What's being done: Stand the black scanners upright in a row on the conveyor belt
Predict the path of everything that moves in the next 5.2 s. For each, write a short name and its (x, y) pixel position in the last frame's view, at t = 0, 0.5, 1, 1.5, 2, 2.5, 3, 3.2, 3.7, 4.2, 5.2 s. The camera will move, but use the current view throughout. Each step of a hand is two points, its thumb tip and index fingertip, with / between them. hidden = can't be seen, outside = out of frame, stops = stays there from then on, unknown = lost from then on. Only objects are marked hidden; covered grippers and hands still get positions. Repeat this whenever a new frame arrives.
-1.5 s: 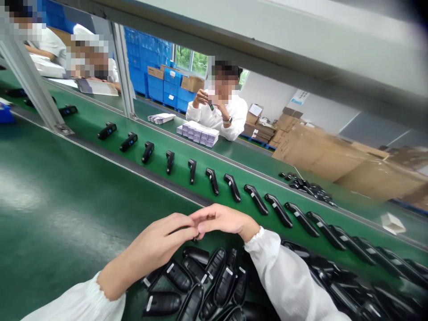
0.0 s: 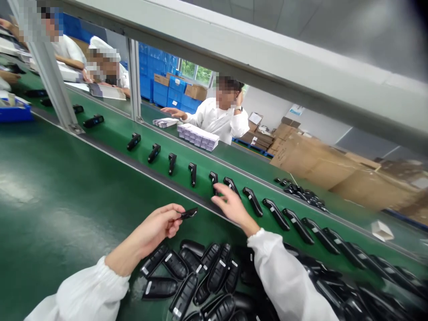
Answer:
black plastic scanner cover: (189, 214) (225, 192) hidden hidden hidden hidden hidden hidden hidden hidden hidden
black plastic scanner cover: hidden (147, 234) (162, 222) (208, 207) (227, 188) hidden hidden hidden hidden hidden hidden
black plastic scanner cover: (154, 260) (154, 260) (154, 260) (154, 260) (167, 244) (189, 234) (209, 224) (213, 228) (246, 224) (251, 210) (239, 203)
left hand: (183, 214)/(183, 211) (150, 232)/(149, 221) (164, 215)/(159, 214) (198, 213)/(193, 211) (168, 240)/(168, 242) unknown
right hand: (215, 198)/(214, 187) (224, 191)/(224, 187) (234, 195)/(233, 187) (206, 209)/(202, 205) (226, 191)/(227, 187) (302, 221)/(303, 222) (273, 205)/(274, 204) (267, 204)/(268, 206) (255, 223)/(239, 217) (257, 210)/(252, 202) (240, 199)/(236, 198)

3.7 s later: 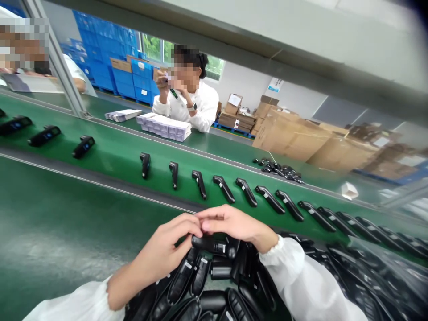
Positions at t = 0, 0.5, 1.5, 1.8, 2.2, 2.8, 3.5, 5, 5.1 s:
black plastic scanner cover: (199, 228) (207, 209) (198, 202) (210, 187) hidden hidden hidden hidden hidden
black plastic scanner cover: hidden hidden hidden hidden (182, 218) (196, 186) hidden hidden hidden
left hand: (192, 234)/(199, 239) (200, 226)/(208, 225) (196, 205)/(197, 205) (195, 252)/(198, 242) (186, 205)/(183, 209) (183, 227)/(179, 222) unknown
right hand: (204, 227)/(192, 220) (210, 210)/(210, 198) (199, 197)/(197, 195) (210, 190)/(210, 182) (211, 186)/(210, 180) (195, 188)/(196, 185) (212, 183)/(213, 176) (212, 243)/(209, 231) unknown

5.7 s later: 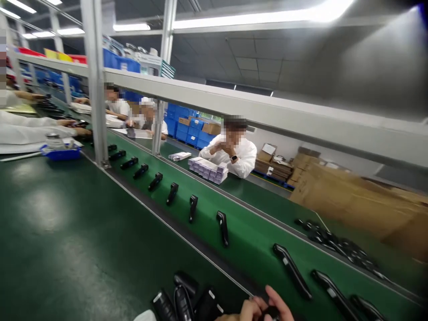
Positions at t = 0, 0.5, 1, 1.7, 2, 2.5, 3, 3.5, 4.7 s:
black plastic scanner cover: (258, 317) (251, 307) (258, 267) (261, 242) hidden hidden hidden hidden hidden
black plastic scanner cover: hidden hidden (228, 253) (234, 248) (249, 249) (237, 233) hidden hidden hidden

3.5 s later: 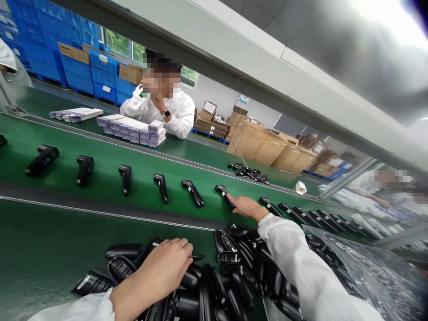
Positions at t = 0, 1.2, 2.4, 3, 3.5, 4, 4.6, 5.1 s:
black plastic scanner cover: hidden (192, 229) (213, 202) hidden hidden hidden hidden hidden
black plastic scanner cover: hidden hidden (185, 234) (185, 227) (201, 198) hidden hidden hidden
black plastic scanner cover: hidden hidden (184, 267) (184, 267) (188, 257) (179, 228) (191, 198) hidden
left hand: (189, 257)/(188, 267) (191, 226)/(182, 240) (188, 237)/(192, 227) (184, 235)/(188, 217) (183, 261)/(189, 256) (175, 233)/(184, 226) (166, 253)/(168, 249) (169, 219)/(166, 222)
right hand: (235, 212)/(228, 195) (190, 235)/(181, 229) (215, 211)/(209, 198) (189, 232)/(184, 226) (202, 202)/(202, 194) (190, 219)/(188, 207) (193, 201)/(193, 194) (196, 196)/(198, 190)

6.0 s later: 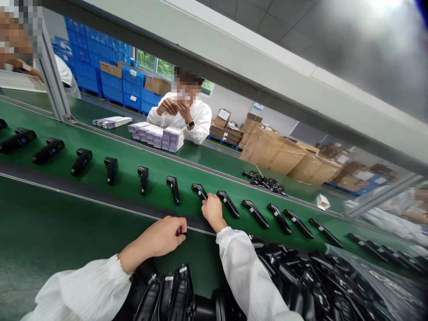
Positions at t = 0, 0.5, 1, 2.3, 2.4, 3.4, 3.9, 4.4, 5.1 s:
black plastic scanner cover: (179, 231) (183, 213) (192, 200) hidden hidden hidden hidden hidden hidden
black plastic scanner cover: hidden hidden hidden hidden (138, 255) (158, 255) (191, 206) hidden hidden
black plastic scanner cover: hidden hidden hidden hidden hidden hidden (133, 258) (139, 243) (183, 201)
left hand: (184, 237)/(181, 239) (185, 209)/(180, 208) (165, 271)/(178, 256) (147, 255)/(157, 236) (140, 259)/(150, 247) (170, 249)/(171, 253) (120, 272)/(133, 258) (143, 247)/(142, 241) (108, 312)/(122, 290)
right hand: (206, 202)/(207, 198) (184, 211)/(183, 206) (194, 205)/(193, 196) (188, 216)/(187, 214) (194, 209)/(194, 208) (160, 253)/(153, 239) (191, 208)/(189, 202) (179, 212)/(179, 207) (184, 207)/(182, 198)

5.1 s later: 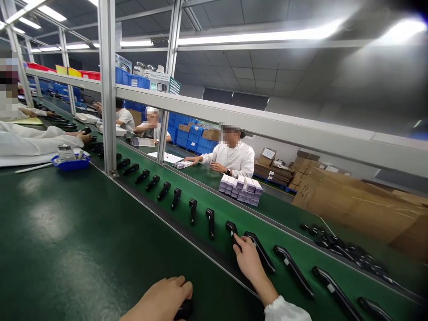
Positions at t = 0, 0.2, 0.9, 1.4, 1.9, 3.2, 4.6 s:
black plastic scanner cover: (184, 309) (186, 288) (210, 263) (242, 245) (245, 244) hidden hidden
black plastic scanner cover: hidden hidden hidden (188, 309) (191, 281) (253, 279) (252, 252)
left hand: outside/(190, 311) (193, 295)/(196, 285) (206, 268)/(202, 275) (189, 319)/(200, 304) (184, 290)/(196, 282) (258, 281)/(252, 284) unknown
right hand: (237, 246)/(234, 235) (242, 249)/(241, 238) (212, 277)/(214, 267) (244, 239)/(246, 241) (248, 250)/(246, 237) (259, 285)/(250, 272) (257, 250)/(253, 239)

